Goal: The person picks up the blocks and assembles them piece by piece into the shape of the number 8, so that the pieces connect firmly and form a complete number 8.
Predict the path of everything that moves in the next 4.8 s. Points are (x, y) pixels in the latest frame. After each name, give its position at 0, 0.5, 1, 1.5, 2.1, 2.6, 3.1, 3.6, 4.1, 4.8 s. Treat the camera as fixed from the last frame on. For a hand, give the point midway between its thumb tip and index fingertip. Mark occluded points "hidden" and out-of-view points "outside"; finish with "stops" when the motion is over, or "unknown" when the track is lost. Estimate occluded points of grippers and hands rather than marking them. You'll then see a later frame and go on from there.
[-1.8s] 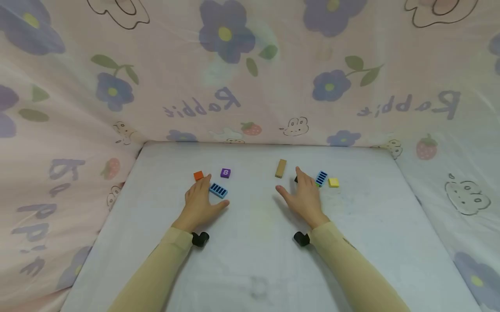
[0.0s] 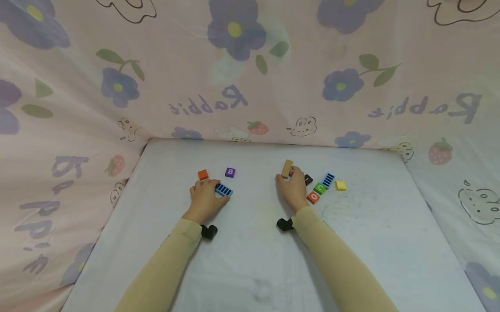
plain wooden rectangular block: (287, 169) (287, 169) (286, 169) (286, 169) (284, 171) (284, 172) (276, 178) (267, 193) (265, 194) (262, 197)
plain orange square block: hidden (202, 188) (200, 188) (204, 187) (223, 192) (227, 194) (228, 194) (237, 189) (245, 189) (245, 189)
left hand: (226, 191) (212, 188) (203, 188) (209, 188) (228, 194) (232, 196) (234, 195) (242, 190) (250, 191) (249, 192)
right hand: (288, 171) (288, 172) (288, 171) (288, 171) (289, 174) (290, 176) (282, 182) (275, 194) (274, 195) (271, 197)

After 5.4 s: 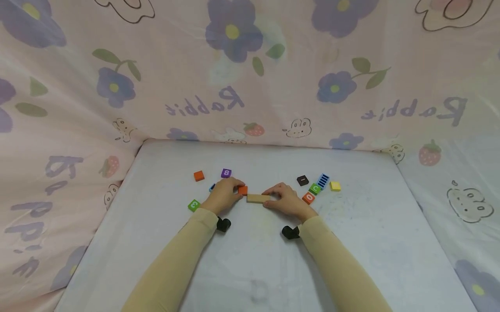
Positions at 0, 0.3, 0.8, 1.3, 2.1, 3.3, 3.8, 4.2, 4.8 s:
green square block marked 3: (194, 205) (194, 205) (194, 205) (194, 205) hidden (194, 206) (195, 205) (206, 206) (233, 210)
left hand: (246, 192) (246, 191) (246, 191) (246, 191) (229, 190) (196, 209) (197, 208) (208, 209) (237, 213)

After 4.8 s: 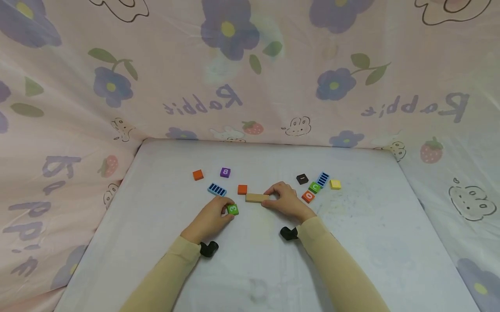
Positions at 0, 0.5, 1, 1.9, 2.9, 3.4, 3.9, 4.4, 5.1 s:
green square block marked 3: (232, 209) (240, 206) stops
orange square block marked 0: (308, 196) (308, 196) (308, 196) (308, 196) (308, 196) (308, 196) (308, 197) (306, 198) (284, 193)
right hand: (266, 201) (266, 201) (265, 201) (265, 201) (305, 196) (315, 198) (311, 200) (311, 201) (288, 196)

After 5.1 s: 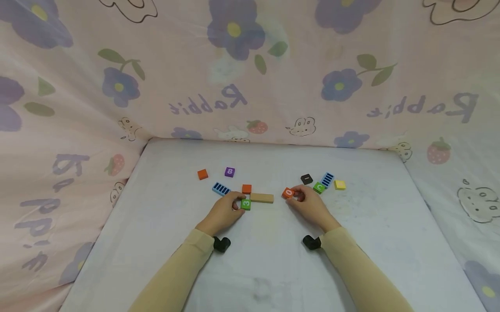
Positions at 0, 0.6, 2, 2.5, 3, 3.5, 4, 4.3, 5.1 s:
orange square block marked 0: (288, 193) (278, 189) stops
right hand: (292, 196) (282, 191) (279, 191) (282, 192) (307, 191) (324, 189) (324, 190) (323, 191) (318, 193)

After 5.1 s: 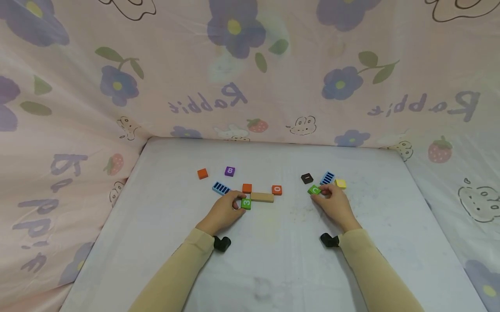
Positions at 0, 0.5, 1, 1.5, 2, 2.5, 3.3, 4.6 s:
green square block marked C: (314, 191) (297, 197) (283, 205) (278, 206) (278, 206) (278, 206) hidden (278, 206)
right hand: (319, 193) (301, 200) (287, 207) (282, 209) stops

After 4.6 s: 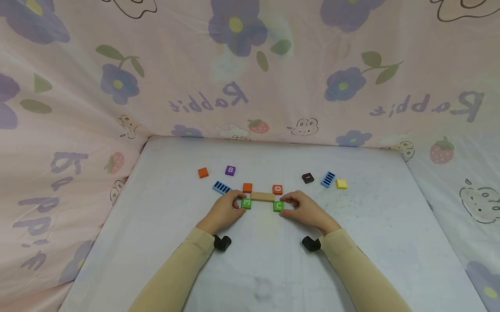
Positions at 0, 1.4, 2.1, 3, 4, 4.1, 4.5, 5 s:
dark square block with a white dash: (308, 178) (305, 178) (301, 175) (279, 175) (274, 179) stops
right hand: (283, 208) (311, 180) (305, 174) (284, 173) (280, 177) stops

